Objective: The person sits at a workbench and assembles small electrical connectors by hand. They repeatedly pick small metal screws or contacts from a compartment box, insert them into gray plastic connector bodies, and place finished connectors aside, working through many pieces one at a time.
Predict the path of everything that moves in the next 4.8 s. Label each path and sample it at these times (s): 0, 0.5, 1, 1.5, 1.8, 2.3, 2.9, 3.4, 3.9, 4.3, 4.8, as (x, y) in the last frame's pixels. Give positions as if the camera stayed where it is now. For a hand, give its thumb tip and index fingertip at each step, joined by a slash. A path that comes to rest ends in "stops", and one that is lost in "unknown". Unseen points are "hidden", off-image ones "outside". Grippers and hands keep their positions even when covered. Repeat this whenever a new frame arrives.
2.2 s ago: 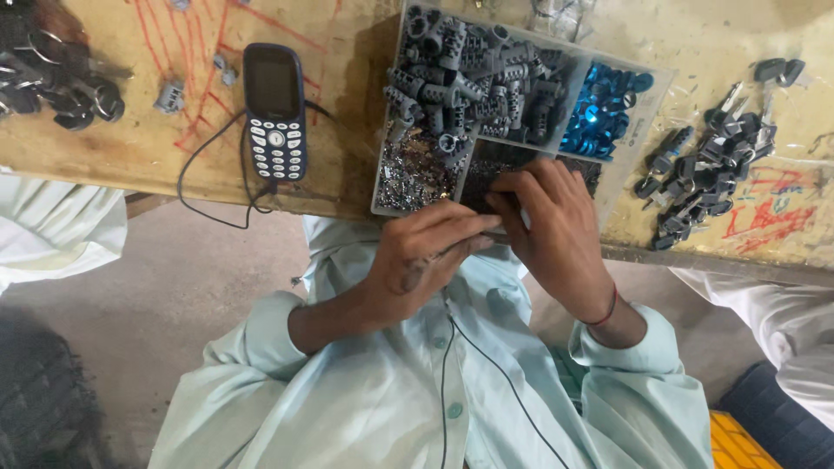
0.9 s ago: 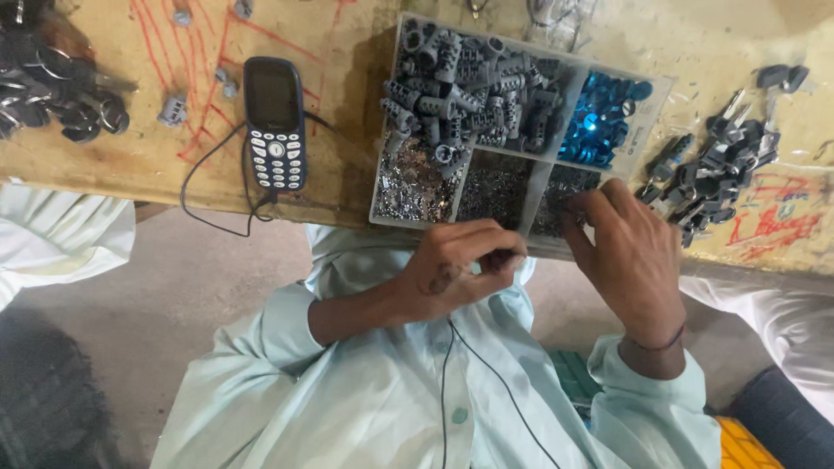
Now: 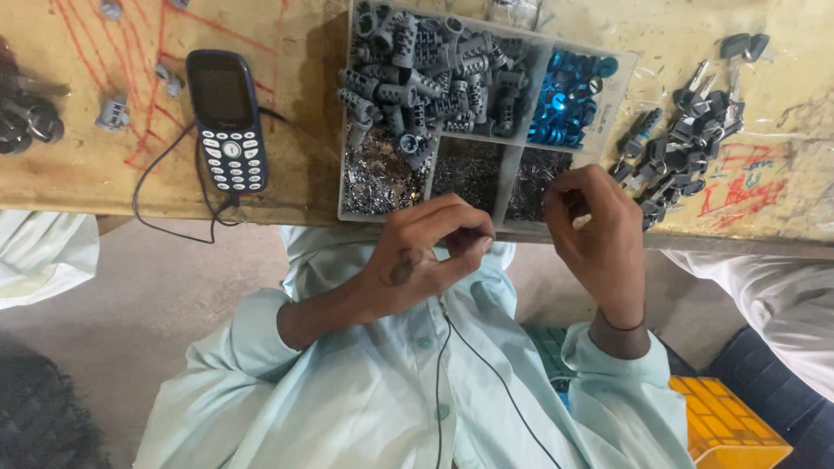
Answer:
black keys with lock cylinder attached: (633, 143) (633, 143) (633, 143) (633, 143) (633, 143) (633, 143) (633, 143) (633, 143) (633, 143) (636, 150) (506, 199)
gray lock cylinder body: hidden hidden hidden (523, 89) (512, 224) (498, 222) (486, 230) (485, 236) (483, 236) (482, 236) (477, 230)
left hand: (483, 244)/(486, 233) (484, 240)/(490, 231) (474, 249)/(479, 236) (477, 243)/(480, 237) (491, 232)/(486, 230) (486, 240)/(481, 212) (487, 243)/(489, 231) (473, 249)/(472, 247) (482, 262)/(498, 238) (491, 245)/(499, 216) (469, 239)/(480, 209)
right hand: (546, 200)/(551, 193) (508, 241)/(515, 233) (496, 242)/(497, 236) (524, 116)/(538, 97) (520, 221)/(511, 203) (499, 231)/(500, 198) (606, 93)/(614, 101) (512, 241)/(508, 228) (479, 253)/(487, 217) (619, 173)/(643, 174) (495, 228)/(536, 212)

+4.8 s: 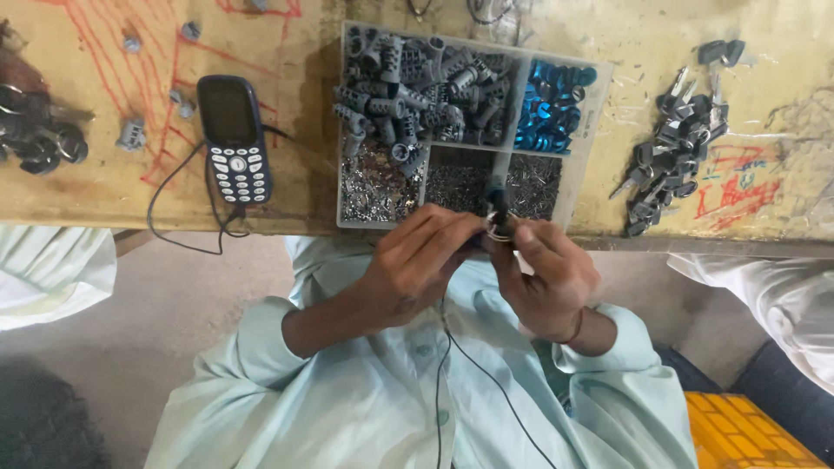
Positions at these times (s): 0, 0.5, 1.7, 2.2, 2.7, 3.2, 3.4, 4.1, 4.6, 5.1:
black keys with lock cylinder attached: (498, 208) (596, 2) hidden hidden hidden hidden hidden hidden hidden hidden
gray lock cylinder body: (474, 241) (579, 60) hidden hidden hidden hidden hidden hidden hidden hidden
left hand: (467, 251)/(476, 220) (448, 268)/(447, 258) (395, 209)/(405, 193) (452, 231)/(462, 211) (470, 251)/(473, 231) (465, 263)/(471, 246) (471, 252)/(474, 238) (471, 234)/(482, 226) (470, 249)/(477, 239) (474, 249)/(479, 237)
right hand: (494, 240)/(531, 222) (532, 158)/(595, 77) (495, 194)/(495, 193) (491, 231)/(489, 231) (491, 247)/(495, 235) (537, 215)/(543, 206) (541, 201)/(552, 191) (488, 239)/(500, 227) (490, 250)/(495, 244) (497, 241)/(520, 224)

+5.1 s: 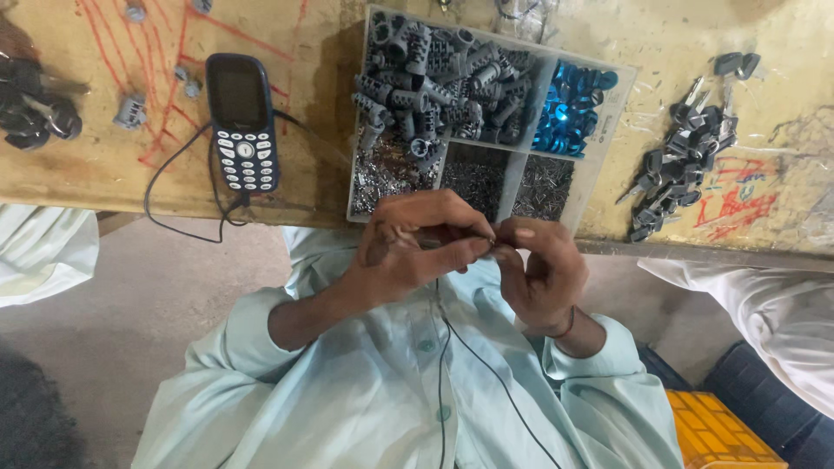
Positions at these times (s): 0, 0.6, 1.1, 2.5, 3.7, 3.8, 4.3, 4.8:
gray lock cylinder body: hidden (491, 119) (497, 234) (472, 237) (490, 230) (485, 235) (487, 243) (487, 231)
blue metal cap: hidden hidden hidden hidden (503, 225) (494, 231) (497, 245) (498, 232)
black-headed keys on ring: hidden hidden hidden hidden hidden hidden (669, 187) (655, 211)
left hand: (479, 246)/(485, 234) (472, 257)/(474, 248) (478, 244)/(473, 239) (473, 246)/(479, 225) (474, 249)/(478, 240) (474, 256)/(477, 243) (488, 250)/(504, 225) (473, 237)/(503, 215)
right hand: (501, 239)/(526, 223) (490, 128)/(503, 96) (507, 232)/(501, 217) (578, 107)/(585, 102) (514, 230)/(517, 219) (509, 237)/(516, 222) (647, 142)/(648, 125) (662, 189)/(662, 186)

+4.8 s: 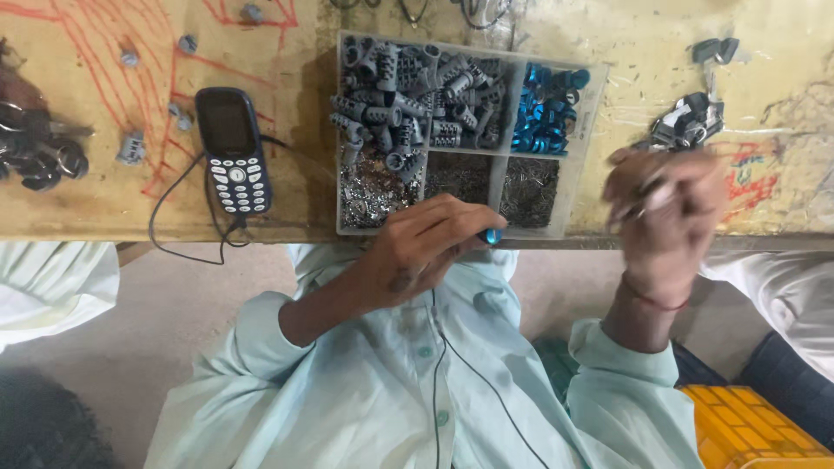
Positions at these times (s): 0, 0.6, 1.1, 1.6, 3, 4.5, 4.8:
gray lock cylinder body: (481, 236) (467, 249) (468, 293) (484, 271) (598, 134) stops
blue metal cap: (491, 236) (476, 249) (486, 260) (496, 270) (601, 143) stops
black-headed keys on ring: (644, 203) (544, 261) (484, 295) (520, 269) (604, 167) stops
left hand: (467, 242)/(492, 219) (460, 261)/(477, 234) (466, 303)/(487, 280) (485, 294)/(492, 244) (403, 225)/(400, 207) (467, 248)/(478, 235) (464, 241)/(470, 220)
right hand: (649, 181)/(648, 178) (521, 267)/(492, 234) (522, 286)/(492, 252) (527, 287)/(527, 223) (459, 197)/(466, 186) (488, 254)/(490, 239) (493, 242)/(495, 228)

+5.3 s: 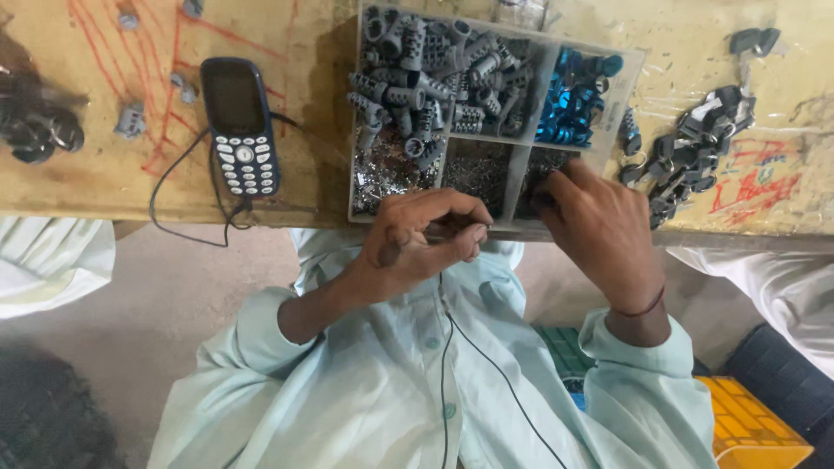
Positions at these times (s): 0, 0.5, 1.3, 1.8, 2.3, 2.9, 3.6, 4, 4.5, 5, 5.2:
gray lock cylinder body: hidden hidden hidden hidden (520, 104) (509, 223) (510, 237) (508, 234) (496, 235) (496, 232) (492, 228)
left hand: (481, 231)/(485, 220) (484, 230)/(485, 218) (489, 243)/(494, 237) (494, 250)/(501, 232) (484, 213)/(492, 207) (491, 236)/(484, 234) (492, 242)/(480, 244) (489, 240)/(481, 237) (498, 250)/(499, 213) (488, 242)/(491, 225) (485, 238)/(490, 222)
right hand: (542, 204)/(552, 194) (530, 201)/(536, 191) (500, 257)/(511, 251) (503, 245)/(515, 244) (525, 112)/(528, 86) (535, 220)/(515, 209) (528, 228)/(514, 216) (521, 225)/(518, 216) (490, 235)/(516, 216) (586, 71)/(585, 68) (593, 66)/(599, 60)

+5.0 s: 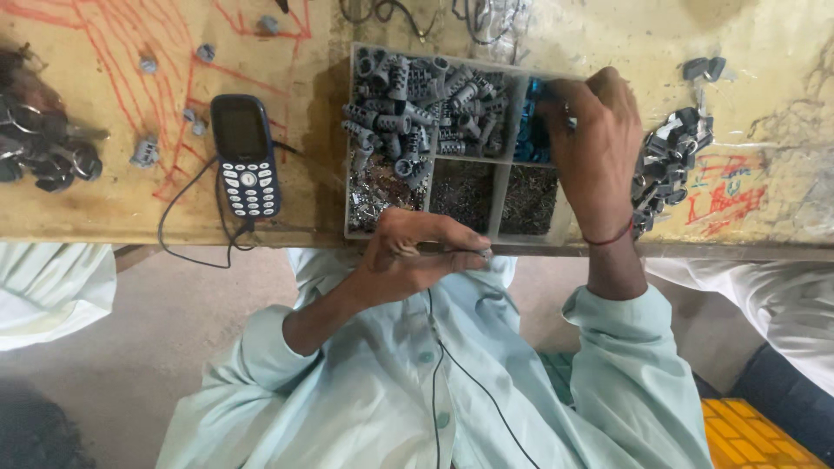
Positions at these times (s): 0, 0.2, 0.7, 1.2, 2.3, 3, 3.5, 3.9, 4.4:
gray lock cylinder body: (595, 146) (595, 146) (595, 146) (595, 146) (595, 146) (486, 208) hidden hidden hidden
black-headed keys on ring: (602, 178) (602, 178) (602, 178) (602, 178) (614, 184) (490, 233) outside hidden hidden
gray lock cylinder body: (483, 253) (480, 249) (480, 232) (476, 252) (476, 249) (469, 244) (583, 61) hidden hidden
blue metal cap: hidden hidden (507, 225) (485, 252) (486, 249) hidden hidden hidden hidden
left hand: (477, 262)/(479, 246) (474, 258)/(478, 244) (456, 253)/(478, 236) (462, 270)/(466, 263) (480, 255)/(487, 229) (477, 256)/(478, 230) (455, 263)/(452, 254) (395, 218)/(397, 203) (401, 219)/(402, 201)
right hand: (559, 105)/(557, 102) (564, 100)/(568, 95) (512, 244)/(529, 206) (498, 254)/(490, 241) (615, 201)/(643, 185) (484, 258)/(519, 230) (535, 164)/(595, 86) (471, 209)/(472, 190) (470, 210)/(473, 197)

